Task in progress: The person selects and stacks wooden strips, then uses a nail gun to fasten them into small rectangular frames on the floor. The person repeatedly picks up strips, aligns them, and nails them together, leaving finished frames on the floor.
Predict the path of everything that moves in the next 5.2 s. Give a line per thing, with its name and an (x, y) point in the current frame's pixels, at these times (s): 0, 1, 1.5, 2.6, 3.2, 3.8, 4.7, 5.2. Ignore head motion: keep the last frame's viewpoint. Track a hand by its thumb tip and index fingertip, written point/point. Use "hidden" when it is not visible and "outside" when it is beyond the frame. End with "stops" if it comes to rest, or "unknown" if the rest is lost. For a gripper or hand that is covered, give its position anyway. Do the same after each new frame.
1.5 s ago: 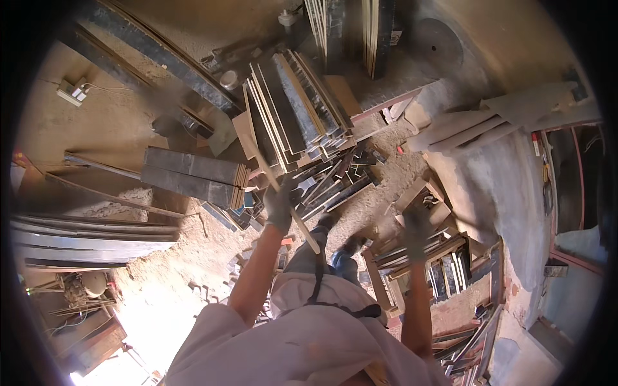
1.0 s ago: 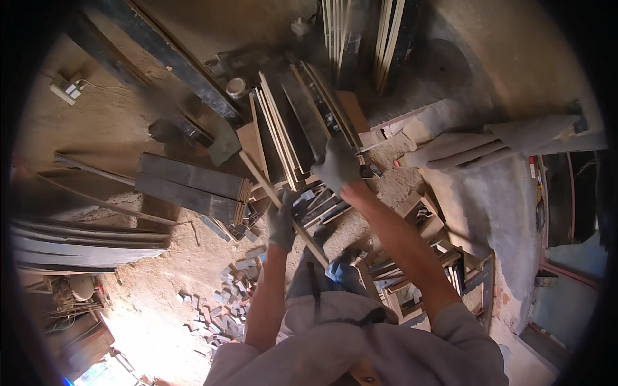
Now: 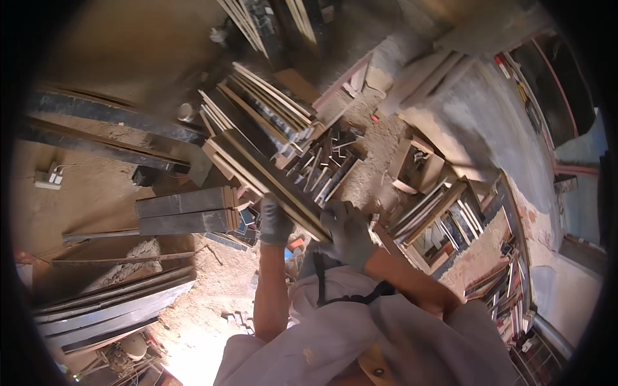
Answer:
small bunch of long wooden strips: (268, 185) (307, 161) hidden hidden hidden hidden hidden hidden
bunch of dark-faced plywood strips: (222, 116) (222, 116) (222, 116) (224, 115) (238, 120) (246, 130) (356, 97) (354, 37)
thin bunch of dark-faced plywood strips: (209, 122) (209, 122) (209, 122) (193, 118) (211, 108) (190, 129) (301, 46) (355, 30)
left hand: (260, 196)/(287, 180) (261, 186)/(242, 187) (244, 153)/(233, 154) (254, 155)/(252, 158) (259, 168)/(263, 158) (253, 173)/(259, 161) (345, 163)/(330, 135) (357, 139)/(334, 114)
right hand: (315, 240)/(323, 209) (483, 270)/(489, 265) (360, 131)/(362, 103) (263, 124)/(265, 111) (258, 148)/(266, 125) (257, 153)/(257, 141) (353, 139)/(363, 118) (361, 72)/(372, 56)

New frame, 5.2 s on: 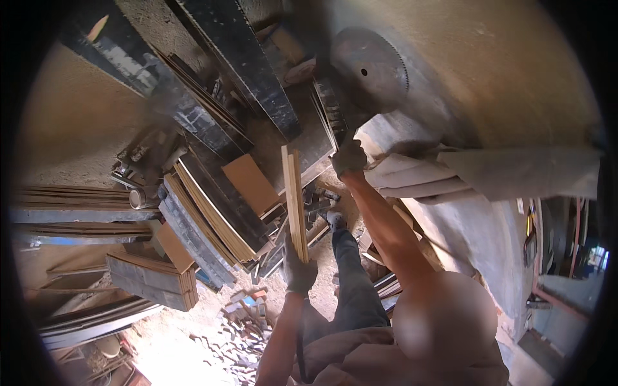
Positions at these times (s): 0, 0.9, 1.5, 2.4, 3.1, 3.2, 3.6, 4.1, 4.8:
bunch of dark-faced plywood strips: (330, 116) (340, 131) (349, 127) (360, 156) (380, 107) (363, 115) (341, 121) (337, 128) (340, 117)
thin bunch of dark-faced plywood strips: (295, 203) (321, 179) (334, 172) (335, 148) (330, 98) (328, 109) (316, 122) (316, 129) (323, 122)
left hand: (309, 258)/(286, 230) (342, 227)/(318, 202) (351, 204)/(325, 184) (342, 166)/(352, 158) (339, 126)/(331, 109) (335, 128)/(329, 115) (329, 152)/(331, 146) (323, 139)/(318, 134) (347, 134)/(340, 126)
right hand: (335, 154)/(353, 133) (338, 145)/(351, 129) (356, 168)/(361, 145) (358, 162)/(351, 154) (349, 136)/(347, 127) (344, 141)/(338, 119) (343, 161)/(338, 133) (341, 149)/(345, 136) (357, 131)/(344, 134)

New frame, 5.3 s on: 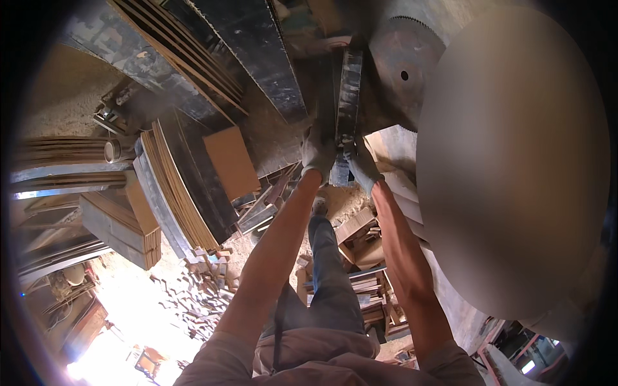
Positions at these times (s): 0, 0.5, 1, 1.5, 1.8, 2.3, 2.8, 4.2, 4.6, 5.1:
bunch of dark-faced plywood strips: (348, 114) (352, 107) (341, 118) (353, 119) (325, 123) (325, 143) (325, 143) hidden hidden hidden
thin bunch of dark-faced plywood strips: (325, 116) (330, 108) (319, 115) (333, 118) (324, 133) (324, 133) (324, 133) hidden hidden hidden
few black plywood strips: (198, 179) (198, 179) (198, 179) (198, 179) (198, 179) (211, 167) (215, 171) (340, 124) (338, 126) (325, 142)
left hand: (329, 138)/(320, 119) (317, 145)/(314, 134) (321, 136)/(319, 127) (334, 130)/(331, 120) (299, 184)/(296, 164) (198, 237)/(180, 227) (204, 220)/(181, 206) (337, 123)/(328, 110) (348, 123)/(330, 110) (192, 229)/(181, 219)
right hand: (345, 142)/(344, 137) (340, 142)/(351, 124) (333, 144)/(341, 129) (353, 140)/(359, 133) (333, 167)/(342, 149) (233, 205)/(237, 187) (237, 212)/(248, 199) (330, 181)/(362, 173) (350, 184)/(361, 176) (218, 216)/(235, 185)

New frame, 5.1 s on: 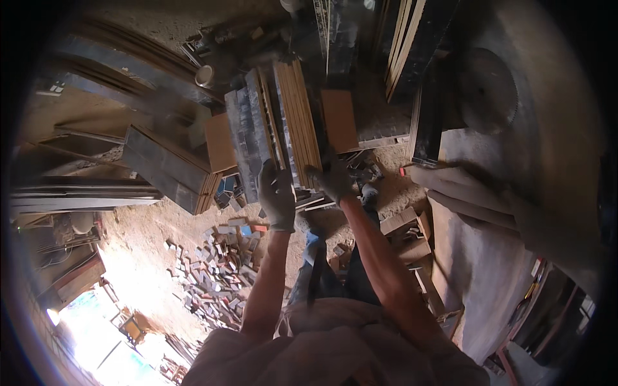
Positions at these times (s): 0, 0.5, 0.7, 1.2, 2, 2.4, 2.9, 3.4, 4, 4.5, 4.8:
thick stack of plywood strips: (297, 124) (304, 124) (293, 123) (311, 148) (427, 113) (425, 109) (426, 114) stops
bundle of gray-faced plywood strips: (255, 133) (255, 133) (255, 133) (255, 133) (255, 133) (255, 133) (255, 133) (250, 136) (262, 140) (259, 143) (260, 147)
left hand: (283, 172)/(271, 161) (304, 163)/(295, 149) (290, 160)/(291, 151) (302, 165)/(314, 155) (429, 128)/(428, 127) (430, 124)/(423, 113) (359, 150)/(347, 132) (253, 165)/(245, 166) (265, 164)/(257, 160) (254, 146)/(262, 149) (261, 151)/(269, 150)
right hand: (308, 168)/(326, 145) (317, 169)/(327, 157) (296, 176)/(318, 158) (317, 229)/(322, 195) (434, 146)/(432, 133) (431, 134)/(430, 124) (408, 158)/(411, 152) (258, 171)/(285, 150) (265, 177)/(284, 156) (264, 171)/(271, 154) (273, 171)/(277, 158)

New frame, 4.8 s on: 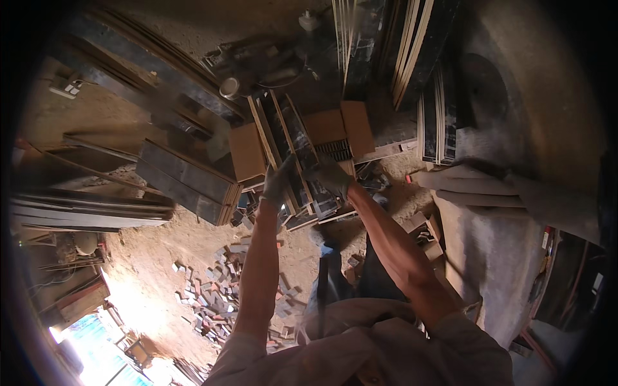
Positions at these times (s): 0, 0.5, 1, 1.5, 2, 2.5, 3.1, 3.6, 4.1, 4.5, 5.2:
bundle of gray-faced plywood strips: (290, 152) (292, 157) (292, 155) (317, 153) (327, 163) (404, 115) (402, 112) (393, 102) (389, 118) (400, 164) (421, 195)
left hand: (291, 157)/(297, 156) (294, 163)/(304, 161) (298, 166)/(305, 166) (316, 170)/(318, 166) (312, 191)/(324, 179) (404, 177)/(402, 140) (404, 148)/(402, 129) (402, 138)/(402, 127) (375, 136)/(379, 123) (386, 161)/(393, 147) (413, 196)/(414, 173)
right hand: (304, 174)/(305, 163) (310, 171)/(313, 159) (312, 170)/(324, 140) (320, 184)/(327, 155) (337, 217)/(337, 173) (401, 186)/(413, 129) (396, 132)/(395, 120) (403, 131)/(402, 115) (392, 172)/(413, 120) (383, 218)/(413, 170) (391, 244)/(423, 212)

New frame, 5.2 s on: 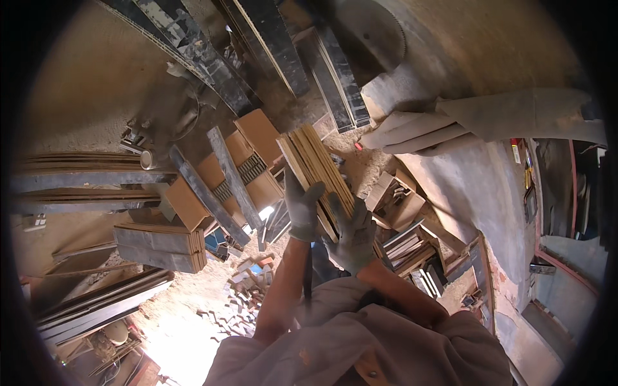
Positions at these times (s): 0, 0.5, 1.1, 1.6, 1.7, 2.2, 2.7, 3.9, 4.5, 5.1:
bundle of gray-faced plywood strips: (320, 183) (320, 194) (325, 194) (317, 181) (316, 178) (347, 141) (330, 93) (327, 81) stops
single dark plywood strip: (207, 196) (207, 196) (207, 196) (207, 196) (207, 196) (207, 196) (207, 196) (216, 196) (196, 191) (351, 104)
single gray plywood strip: (234, 179) (234, 179) (234, 179) (234, 179) (234, 179) (234, 179) (234, 179) (236, 173) (248, 183) (370, 111)
left hand: (318, 185)/(314, 160) (309, 182)/(313, 170) (328, 199)/(326, 179) (329, 177)/(328, 168) (329, 177)/(330, 171) (343, 130)/(348, 133) (334, 94)/(334, 89) (247, 218)/(235, 221) (221, 186)/(212, 188) (356, 149)/(345, 131)
right hand: (328, 234)/(338, 196) (325, 241)/(338, 200) (323, 240)/(337, 190) (334, 242)/(352, 202) (333, 242)/(352, 201) (356, 195)/(359, 182) (356, 134)/(344, 133) (249, 203)/(244, 168) (277, 210)/(271, 183) (358, 173)/(382, 136)

